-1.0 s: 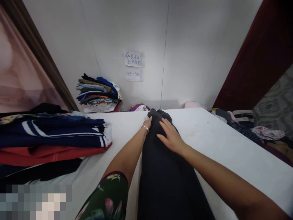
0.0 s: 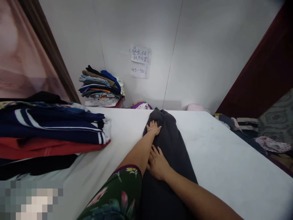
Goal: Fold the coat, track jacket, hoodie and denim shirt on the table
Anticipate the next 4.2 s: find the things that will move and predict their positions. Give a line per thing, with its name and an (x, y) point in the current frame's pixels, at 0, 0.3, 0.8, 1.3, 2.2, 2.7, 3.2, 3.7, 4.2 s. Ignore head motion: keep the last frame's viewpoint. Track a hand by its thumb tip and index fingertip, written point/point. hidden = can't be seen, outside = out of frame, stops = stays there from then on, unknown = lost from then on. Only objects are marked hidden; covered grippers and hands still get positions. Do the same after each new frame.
dark gray coat: (167, 168) (167, 168) (167, 168) (167, 168) (167, 168) (168, 174) (131, 191) (131, 183) (148, 178)
left hand: (162, 125)/(158, 121) (161, 125)/(158, 117) (165, 131)/(164, 128) (159, 153)/(160, 148) (148, 208)/(142, 182) outside/(155, 192) (84, 218)/(100, 188) (85, 213)/(101, 188) unknown
right hand: (144, 163)/(144, 150) (143, 162)/(145, 149) (143, 163)/(144, 149) (147, 163)/(144, 152) (199, 196)/(193, 180) (190, 191)/(187, 184) (167, 179)/(163, 172) (172, 127)/(169, 129) (211, 154)/(211, 148)

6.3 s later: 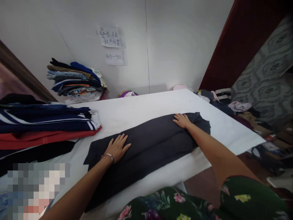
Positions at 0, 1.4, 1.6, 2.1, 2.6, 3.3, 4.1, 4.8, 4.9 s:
left hand: (128, 144)/(127, 136) (132, 187)/(135, 161) (132, 186)/(135, 163) (136, 153)/(134, 141) (131, 141)/(130, 136) (131, 129)/(130, 132) (129, 129)/(126, 134) (134, 133)/(133, 127) (138, 136)/(137, 129)
right hand: (173, 119)/(173, 117) (203, 138)/(195, 127) (205, 139)/(195, 130) (172, 121)/(170, 114) (176, 124)/(175, 120) (175, 114)/(177, 115) (176, 115)/(178, 117) (173, 114)/(174, 113) (172, 116)/(173, 113)

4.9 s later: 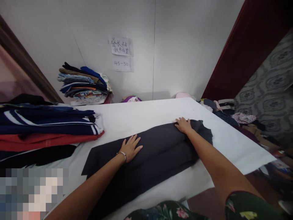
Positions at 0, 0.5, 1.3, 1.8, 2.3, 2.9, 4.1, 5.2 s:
dark gray coat: (149, 156) (149, 156) (156, 171) (151, 170) (148, 166) (152, 159) (148, 158) (147, 158)
left hand: (141, 144)/(140, 136) (143, 146)/(141, 138) (92, 180)/(89, 175) (95, 167)/(97, 171) (104, 165)/(103, 164) (100, 159)/(95, 157) (95, 168)/(91, 176) (94, 169)/(90, 174)
right hand: (176, 124)/(177, 122) (162, 136)/(161, 130) (162, 141)/(161, 135) (155, 152)/(151, 145) (141, 164)/(139, 152) (138, 167)/(134, 156) (148, 162)/(144, 157) (204, 136)/(201, 136)

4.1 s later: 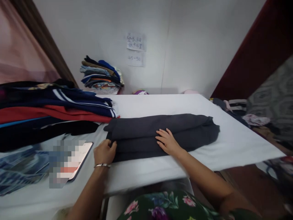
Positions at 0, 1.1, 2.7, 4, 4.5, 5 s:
dark gray coat: (160, 136) (159, 137) (158, 134) (155, 132) stops
left hand: (115, 141)/(112, 147) (114, 141)/(111, 145) (116, 139)/(110, 136) (122, 143)/(127, 135) stops
right hand: (158, 142)/(155, 139) (211, 127)/(208, 127) (196, 130)/(193, 123) (187, 116)/(189, 112) (190, 118)/(193, 116) (191, 116)/(191, 115)

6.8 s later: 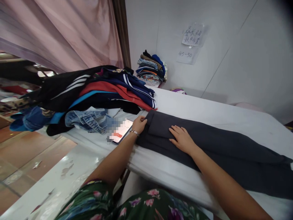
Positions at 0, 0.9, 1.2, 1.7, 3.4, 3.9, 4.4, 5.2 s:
dark gray coat: (201, 149) (201, 146) (201, 147) (202, 147) (194, 143) (191, 143) stops
left hand: (146, 120)/(146, 119) (145, 125)/(146, 122) (146, 121)/(144, 123) (153, 135)/(148, 133) (155, 126)/(145, 115) (159, 122)/(155, 112) (170, 117)/(170, 115) (171, 119)/(170, 116)
right hand: (171, 139)/(168, 129) (168, 137)/(166, 130) (168, 137)/(165, 132) (173, 130)/(171, 127) (224, 145)/(226, 141) (227, 137)/(225, 134) (223, 132)/(224, 134) (229, 131)/(227, 136)

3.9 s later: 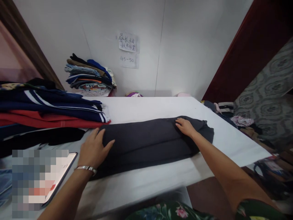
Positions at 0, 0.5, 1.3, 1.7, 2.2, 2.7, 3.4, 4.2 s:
left hand: (113, 139)/(106, 129) (128, 126)/(128, 124) (130, 127)/(128, 125) (131, 129)/(130, 126) (131, 128)/(128, 131) (130, 129)/(125, 133) (128, 130)/(127, 123) (130, 129)/(126, 125)
right hand: (176, 124)/(174, 121) (173, 121)/(175, 122) (175, 119)/(176, 122) (173, 122)/(173, 122) (175, 120)/(176, 123) (173, 123)/(177, 125) (178, 120)/(181, 122) (177, 119)/(177, 116)

